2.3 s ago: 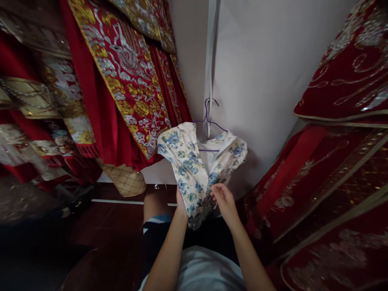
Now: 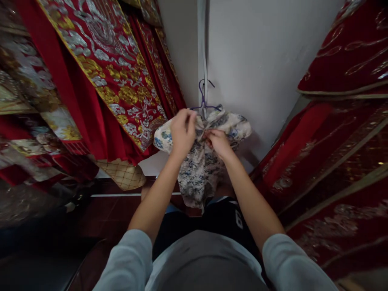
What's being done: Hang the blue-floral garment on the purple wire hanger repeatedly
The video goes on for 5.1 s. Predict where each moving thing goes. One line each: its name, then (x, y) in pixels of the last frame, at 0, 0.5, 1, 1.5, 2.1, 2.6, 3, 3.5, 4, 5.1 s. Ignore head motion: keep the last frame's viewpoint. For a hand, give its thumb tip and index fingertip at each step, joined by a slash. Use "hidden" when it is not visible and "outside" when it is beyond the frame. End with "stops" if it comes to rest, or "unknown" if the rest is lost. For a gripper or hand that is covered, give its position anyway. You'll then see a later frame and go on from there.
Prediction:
white blue-floral garment: (201, 158) (201, 165) (209, 191) (208, 179) (197, 171) (197, 169) (200, 170) (200, 167) (205, 164) (206, 157)
purple wire hanger: (203, 108) (203, 108) (203, 108) (203, 108) (203, 108) (203, 108) (207, 123) (206, 121) (205, 119) (200, 111)
right hand: (203, 132)/(204, 140) (209, 158)/(208, 164) (213, 162)/(205, 168) (213, 163)/(211, 158) (213, 135)/(224, 142) (213, 138)/(224, 144) (214, 138)/(223, 145) (226, 141)/(229, 119) (233, 132)/(243, 115) unknown

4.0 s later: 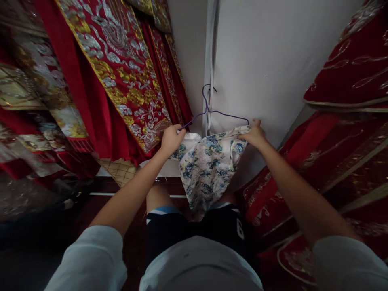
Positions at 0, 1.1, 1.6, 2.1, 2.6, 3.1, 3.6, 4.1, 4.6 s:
white blue-floral garment: (207, 167) (208, 161) (208, 158) (191, 178) (182, 183) (200, 155) (195, 159) (195, 159) (208, 153)
purple wire hanger: (209, 123) (205, 115) (204, 106) (168, 136) (207, 130) (206, 108) (213, 115) stops
left hand: (184, 130)/(182, 136) (177, 124)/(183, 120) (173, 125)/(175, 128) (179, 141)/(176, 142) (207, 147)/(213, 140) (183, 156)/(183, 154) (189, 169)/(187, 165) (174, 172)/(165, 168) (206, 179)/(209, 181)

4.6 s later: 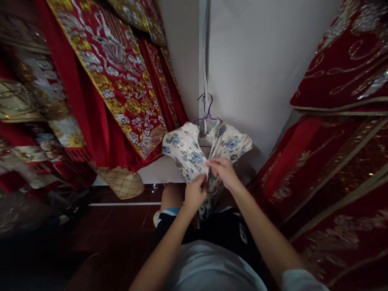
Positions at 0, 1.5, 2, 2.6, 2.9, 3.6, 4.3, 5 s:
white blue-floral garment: (205, 158) (211, 159) (208, 162) (215, 164) (208, 183) (217, 207) (200, 180) (196, 176)
left hand: (204, 183)/(208, 185) (168, 145)/(171, 147) (168, 145)/(173, 144) (204, 174)/(203, 174) (200, 163)/(200, 167) (208, 183)/(222, 197) (175, 169)/(168, 172) (176, 151)/(169, 157)
right hand: (206, 159)/(206, 166) (211, 160)/(211, 166) (200, 165)/(199, 171) (223, 169)/(223, 174) (238, 169)/(232, 174) (225, 202)/(215, 202) (218, 156)/(218, 154) (218, 144)/(221, 147)

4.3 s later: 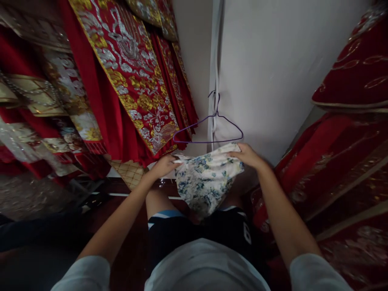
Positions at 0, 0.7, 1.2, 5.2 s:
left hand: (183, 166)/(177, 168) (185, 147)/(178, 153) (179, 152)/(179, 151) unknown
right hand: (228, 155)/(227, 152) (227, 143)/(231, 146) (228, 145)/(232, 149) (241, 198)/(226, 193)

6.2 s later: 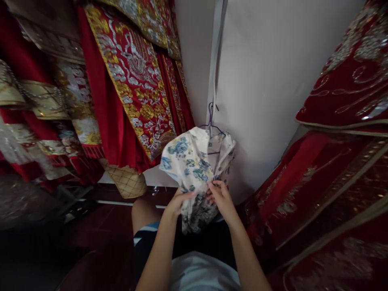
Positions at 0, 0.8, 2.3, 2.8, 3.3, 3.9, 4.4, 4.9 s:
white blue-floral garment: (198, 173) (195, 172) (202, 175) (198, 168) (211, 185) (206, 216) (199, 182) (196, 182)
left hand: (198, 192)/(195, 183) (176, 184)/(168, 182) (204, 140)/(208, 139) (162, 134)/(167, 136) unknown
right hand: (209, 182)/(212, 184) (210, 182)/(214, 189) (209, 142)/(211, 145) (207, 164)/(208, 167) (226, 183)/(225, 189) (218, 207)/(207, 203) (212, 153)/(211, 151) (215, 152)/(224, 159)

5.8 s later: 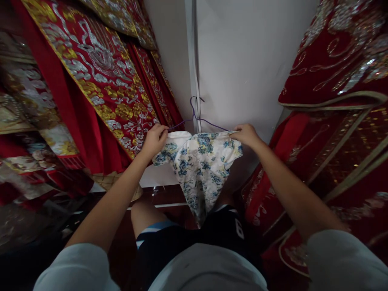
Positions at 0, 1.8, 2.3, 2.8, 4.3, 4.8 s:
white blue-floral garment: (201, 166) hidden (172, 204) (199, 165) (196, 168) (201, 162)
purple wire hanger: (198, 124) hidden hidden (206, 116) (200, 129) (200, 129)
right hand: (230, 136)/(232, 136) (193, 154)/(182, 148) (222, 160)/(219, 167) unknown

